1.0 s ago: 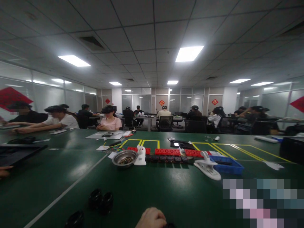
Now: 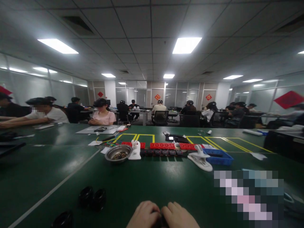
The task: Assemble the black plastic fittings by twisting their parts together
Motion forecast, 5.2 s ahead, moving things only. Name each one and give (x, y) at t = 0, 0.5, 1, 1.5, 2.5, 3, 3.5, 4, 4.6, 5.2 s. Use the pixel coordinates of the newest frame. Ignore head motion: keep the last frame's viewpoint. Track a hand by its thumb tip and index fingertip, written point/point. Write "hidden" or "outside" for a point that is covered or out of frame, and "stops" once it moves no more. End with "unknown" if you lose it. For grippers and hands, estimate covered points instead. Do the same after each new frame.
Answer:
black plastic fitting with screw cap: (161, 221) (155, 227) outside (157, 227) (163, 226) (163, 227) (162, 226) (159, 226) (162, 225) (162, 226)
right hand: (169, 223)/(163, 216) outside/(153, 215) outside/(155, 218) (164, 226)/(157, 217) unknown

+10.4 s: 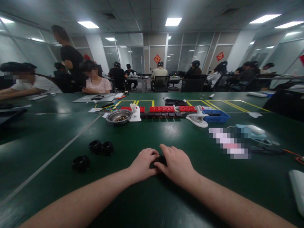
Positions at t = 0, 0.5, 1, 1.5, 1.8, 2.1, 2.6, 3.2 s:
right hand: (158, 161)/(160, 148) (159, 162)/(158, 154) (160, 162)/(156, 155) (160, 160)/(158, 155) (163, 164)/(155, 156) (162, 160)/(158, 156) (160, 162)/(158, 156) (163, 162)/(156, 155)

